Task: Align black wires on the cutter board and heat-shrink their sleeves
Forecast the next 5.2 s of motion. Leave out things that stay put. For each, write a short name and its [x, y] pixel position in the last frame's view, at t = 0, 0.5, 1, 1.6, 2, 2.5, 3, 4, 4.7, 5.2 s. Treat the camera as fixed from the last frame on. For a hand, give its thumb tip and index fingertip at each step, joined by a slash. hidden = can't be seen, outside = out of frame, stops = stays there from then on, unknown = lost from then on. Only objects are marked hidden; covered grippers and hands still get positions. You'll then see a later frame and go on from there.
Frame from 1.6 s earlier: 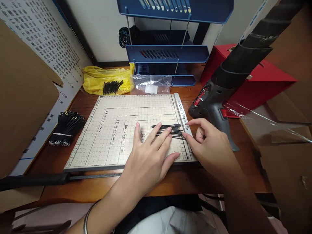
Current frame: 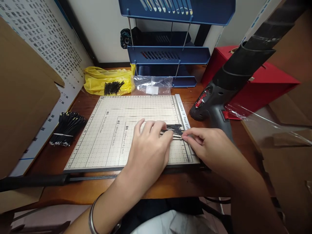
left hand: [170, 136]/[172, 135] [172, 132]/[171, 138] [173, 132]/[172, 138] [174, 135]/[173, 140] [174, 134]/[172, 139] [178, 134]/[175, 138] [167, 122]/[167, 124] [172, 123]/[173, 128] [174, 124]/[175, 128] [173, 127]/[173, 131]
right hand: [186, 136]/[183, 141] [186, 136]/[185, 141] [186, 137]/[184, 141] [186, 136]/[186, 141] [186, 135]/[184, 140] [192, 130]/[190, 134] [186, 134]/[185, 138] [187, 130]/[188, 129] [186, 131]/[181, 129] [186, 130]/[180, 126]

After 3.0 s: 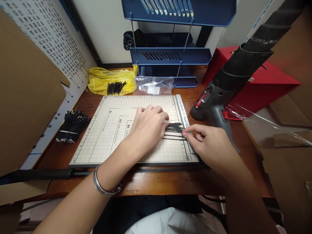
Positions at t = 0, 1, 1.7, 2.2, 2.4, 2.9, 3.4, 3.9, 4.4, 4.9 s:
left hand: [167, 121]/[167, 123] [172, 123]/[173, 128] [174, 123]/[175, 128] [173, 126]/[172, 130] [176, 128]/[175, 132] [174, 132]/[172, 134] [179, 132]/[178, 136] [181, 135]/[178, 137] [179, 135]/[179, 140] [182, 132]/[180, 136]
right hand: [185, 133]/[184, 137] [187, 130]/[187, 128] [185, 130]/[181, 128] [186, 129]/[180, 126] [185, 130]/[180, 127] [186, 129]/[179, 124] [186, 130]/[180, 129] [187, 129]/[181, 133] [187, 130]/[182, 135] [187, 128]/[178, 126]

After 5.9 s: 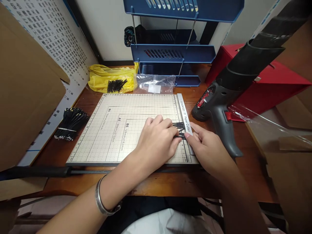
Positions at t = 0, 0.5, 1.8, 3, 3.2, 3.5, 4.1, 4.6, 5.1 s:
left hand: [179, 137]/[176, 137] [175, 129]/[173, 133] [189, 141]/[182, 121] [192, 157]/[184, 137] [178, 144]/[176, 135] [172, 127]/[173, 122] [177, 123]/[180, 126] [182, 126]/[180, 128] [182, 132]/[182, 125]
right hand: [185, 132]/[179, 130] [184, 133]/[179, 127] [189, 132]/[180, 127] [188, 136]/[178, 128] [185, 139]/[178, 128] stops

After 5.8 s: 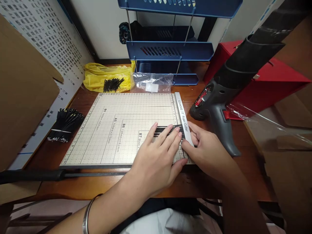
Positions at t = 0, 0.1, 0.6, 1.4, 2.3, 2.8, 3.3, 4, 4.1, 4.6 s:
left hand: [187, 158]/[183, 135] [186, 159]/[183, 135] [195, 163]/[184, 135] [193, 163]/[186, 135] [193, 150]/[182, 126] [173, 123]/[176, 120] [177, 124]/[179, 126] [187, 145]/[181, 123] [189, 147]/[182, 125] [194, 149]/[185, 125]
right hand: [182, 139]/[177, 131] [182, 138]/[178, 132] [190, 134]/[179, 135] [189, 131]/[177, 128] [185, 134]/[177, 128] [185, 133]/[178, 126] [185, 132]/[178, 124] [187, 131]/[177, 124] stops

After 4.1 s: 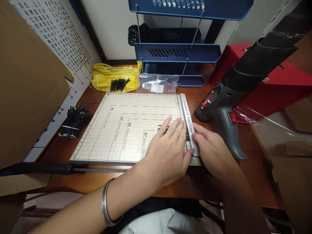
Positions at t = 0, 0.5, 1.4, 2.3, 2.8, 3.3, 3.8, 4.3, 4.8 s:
small bunch of loose black wires: [174, 133] [174, 133] [165, 133] stops
left hand: [194, 149]/[187, 126] [199, 150]/[190, 126] [156, 146]/[157, 126] [166, 146]/[168, 126] [155, 137]/[156, 137] [169, 155]/[162, 132] [172, 157]/[163, 132] [174, 141]/[165, 122] [177, 148]/[168, 127]
right hand: [192, 133]/[181, 125] [194, 132]/[181, 124] [172, 141]/[173, 123] stops

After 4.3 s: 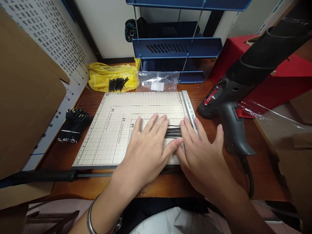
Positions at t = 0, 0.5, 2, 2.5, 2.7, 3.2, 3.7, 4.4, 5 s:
small bunch of loose black wires: [172, 132] [173, 132] [174, 132] [179, 132] stops
left hand: [181, 140]/[170, 121] [186, 147]/[173, 126] [193, 159]/[170, 123] [202, 168]/[177, 127] [205, 169]/[178, 128] [208, 170]/[182, 129] [209, 170]/[183, 129] [210, 171]/[183, 129] [211, 174]/[183, 129]
right hand: [180, 141]/[180, 123] [179, 141]/[179, 122] [180, 141]/[180, 122] [191, 141]/[189, 117] [204, 135]/[199, 120] [199, 140]/[191, 122] [197, 140]/[192, 119] [196, 134]/[202, 113] [191, 130]/[197, 116]

